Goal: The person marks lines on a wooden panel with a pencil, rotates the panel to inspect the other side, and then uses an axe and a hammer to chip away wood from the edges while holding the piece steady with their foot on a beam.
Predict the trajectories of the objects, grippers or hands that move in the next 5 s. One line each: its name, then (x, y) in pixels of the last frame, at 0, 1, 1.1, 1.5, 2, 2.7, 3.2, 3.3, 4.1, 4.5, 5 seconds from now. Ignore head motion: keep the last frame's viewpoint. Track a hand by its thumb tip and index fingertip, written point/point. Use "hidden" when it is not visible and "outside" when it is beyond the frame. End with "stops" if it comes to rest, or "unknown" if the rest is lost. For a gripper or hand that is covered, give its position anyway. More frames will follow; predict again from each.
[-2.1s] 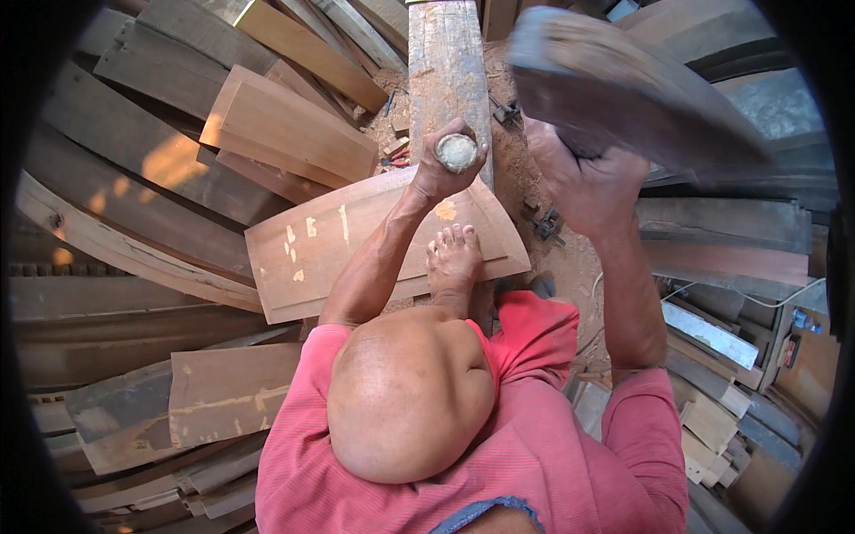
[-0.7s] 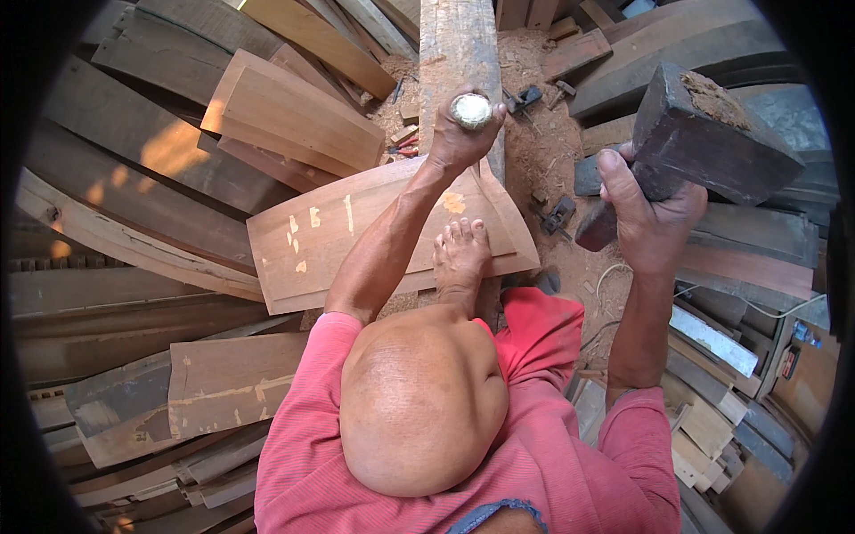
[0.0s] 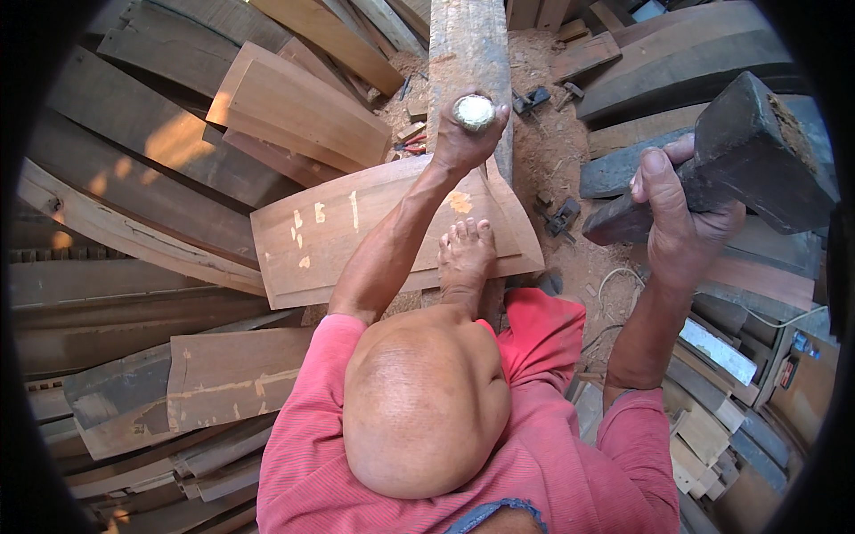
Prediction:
wooden-handled chisel: (474, 115) (470, 138) (479, 151) (471, 147) (486, 123) (478, 120) (480, 149) (476, 160) (495, 130) (499, 160) (482, 166)
dark iron axe: (721, 167) (615, 45) (750, 74) (606, 59) (586, 90) (725, 158) (636, 147) (548, 113) (733, 197) (771, 227) (810, 191)
left hand: (506, 111)/(493, 116) (502, 135)/(487, 134) (511, 145)/(495, 143) (503, 145)/(490, 141) (509, 121)/(496, 120) (510, 120)/(498, 117) (508, 145)/(498, 138) (509, 151)/(500, 142) (528, 129)/(511, 129) (528, 156)/(514, 152) (509, 160)/(497, 156)
right hand: (652, 153)/(666, 149) (562, 89)/(583, 72) (618, 43)/(626, 37) (566, 114)/(578, 102) (549, 139)/(562, 121) (640, 153)/(656, 151) (571, 152)/(578, 152) (545, 156)/(557, 148) (649, 179)/(667, 178) (687, 159)/(705, 155) (668, 114)/(677, 103)

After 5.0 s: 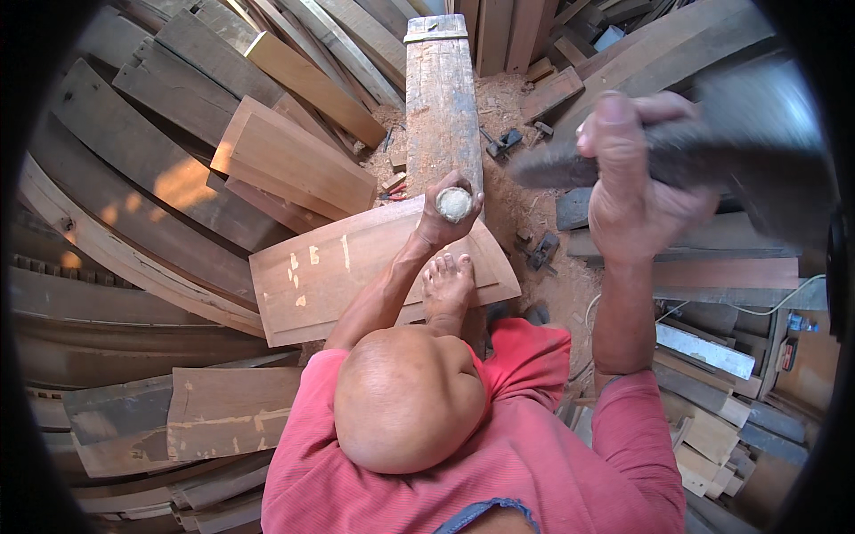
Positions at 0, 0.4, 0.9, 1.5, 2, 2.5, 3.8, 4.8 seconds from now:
wooden-handled chisel: (454, 204) (456, 196) (393, 180) (412, 212) (416, 237) (456, 190) (485, 201) (472, 215)
dark iron axe: (715, 147) (546, 173) (532, 250) (525, 255) (514, 269) (528, 280) (684, 263) (685, 223)
left hand: (478, 197)/(467, 194) (479, 182)/(467, 184) (416, 186)/(404, 170) (430, 220)/(420, 199) (437, 236)/(430, 214) (487, 191)/(478, 180) (511, 205)/(509, 195) (496, 214)/(495, 204)
right hand: (568, 129)/(580, 118) (515, 212)/(526, 205) (514, 263)/(520, 267) (503, 271)/(510, 274) (496, 283)/(501, 287) (508, 294)/(513, 299) (649, 263)/(648, 248) (548, 214)/(566, 189)

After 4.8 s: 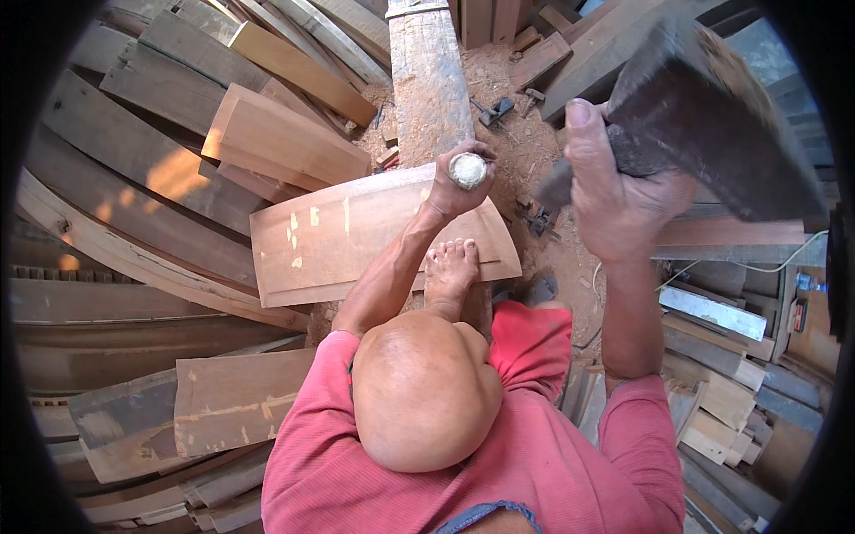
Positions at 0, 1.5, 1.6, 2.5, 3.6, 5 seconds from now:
wooden-handled chisel: (466, 171) (466, 181) (469, 181) (481, 165) (484, 165) (470, 137)
dark iron axe: (681, 133) (681, 134) (677, 149) (697, 171) (596, 166) (548, 263)
left hand: (490, 168)/(489, 158) (492, 175)/(492, 164) (493, 176)/(493, 165) (506, 161)/(505, 155) (508, 160)/(506, 151) (498, 133)/(498, 123)
right hand: (537, 134)/(554, 113) (536, 145)/(549, 132) (531, 150)/(544, 134) (619, 175)/(634, 174) (546, 198)/(556, 190) (505, 240)/(518, 238)

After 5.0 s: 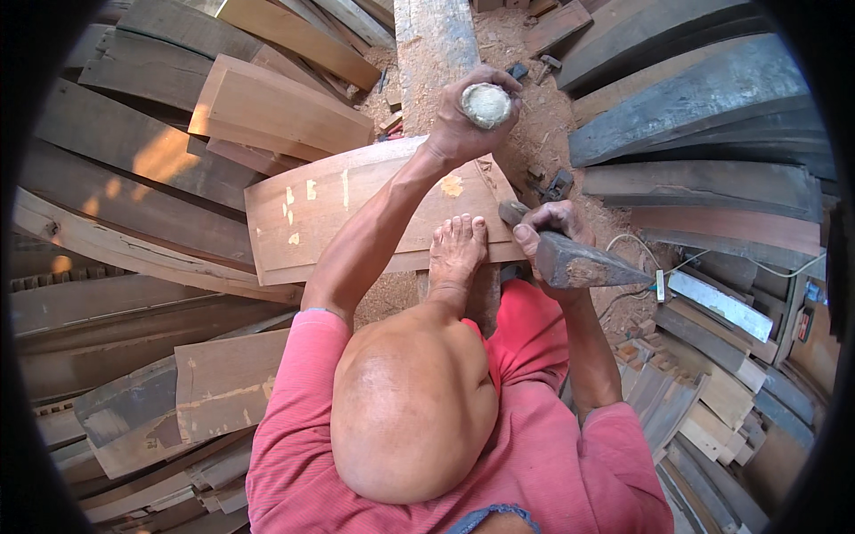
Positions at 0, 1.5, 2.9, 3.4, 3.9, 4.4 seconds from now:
wooden-handled chisel: (485, 107) (472, 123) (478, 96) (478, 100) (481, 95) (482, 105)
dark iron axe: (568, 258) (577, 232) (720, 220) stops
left hand: (518, 104)/(518, 93) (483, 130)/(500, 107) (509, 100)/(502, 90) (508, 104)/(503, 94) (509, 100)/(504, 89) (508, 107)/(503, 95)
right hand: (521, 228)/(536, 227) (531, 204)/(546, 205) (643, 179)/(661, 172) stops

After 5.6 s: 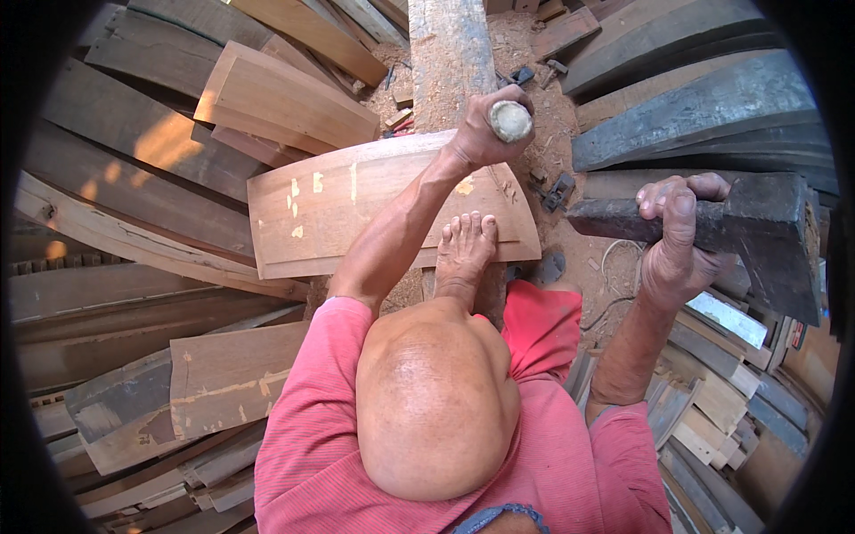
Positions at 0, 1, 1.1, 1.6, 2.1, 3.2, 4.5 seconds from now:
wooden-handled chisel: (509, 121) (496, 127) (499, 123) (492, 97) (499, 94) (494, 125) (496, 126)
dark iron axe: (735, 230) (544, 112) (579, 97) (707, 166) (748, 197) (540, 112) (584, 112)
left hand: (530, 127)/(530, 114) (524, 127)/(525, 111) (524, 129)/(521, 112) (518, 97)/(513, 89) (526, 97)/(521, 87) (526, 119)/(524, 103) (522, 123)/(517, 106)
right hand: (679, 194)/(693, 178) (565, 151)/(577, 147) (571, 133)/(582, 134) (630, 150)/(646, 148) (683, 152)/(701, 151) (556, 137)/(568, 127) (563, 149)/(570, 149)

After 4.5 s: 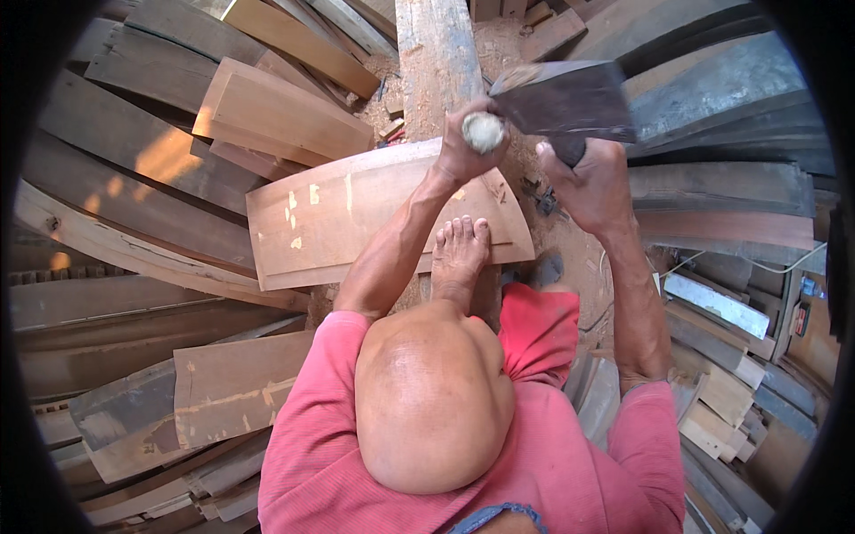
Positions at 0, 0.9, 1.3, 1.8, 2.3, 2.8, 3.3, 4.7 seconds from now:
wooden-handled chisel: (482, 132) (482, 105) (478, 102) (484, 112) (479, 141) (471, 91) (462, 151) (396, 240)
dark iron axe: (564, 112) (710, 170) (716, 172) (716, 177) (522, 125) (642, 148) (677, 192) (518, 154)
left hand: (507, 128)/(501, 112) (510, 105)/(504, 97) (505, 100)/(500, 93) (509, 110)/(504, 103) (512, 134)/(506, 118) (497, 85)/(489, 80) (471, 156)/(479, 130) (435, 238)/(446, 188)
right hand: (546, 150)/(553, 150) (637, 153)/(651, 150) (644, 151)/(656, 154) (648, 152)/(659, 156) (541, 162)/(544, 128) (563, 166)/(576, 164) (602, 180)/(611, 182) (508, 173)/(525, 178)

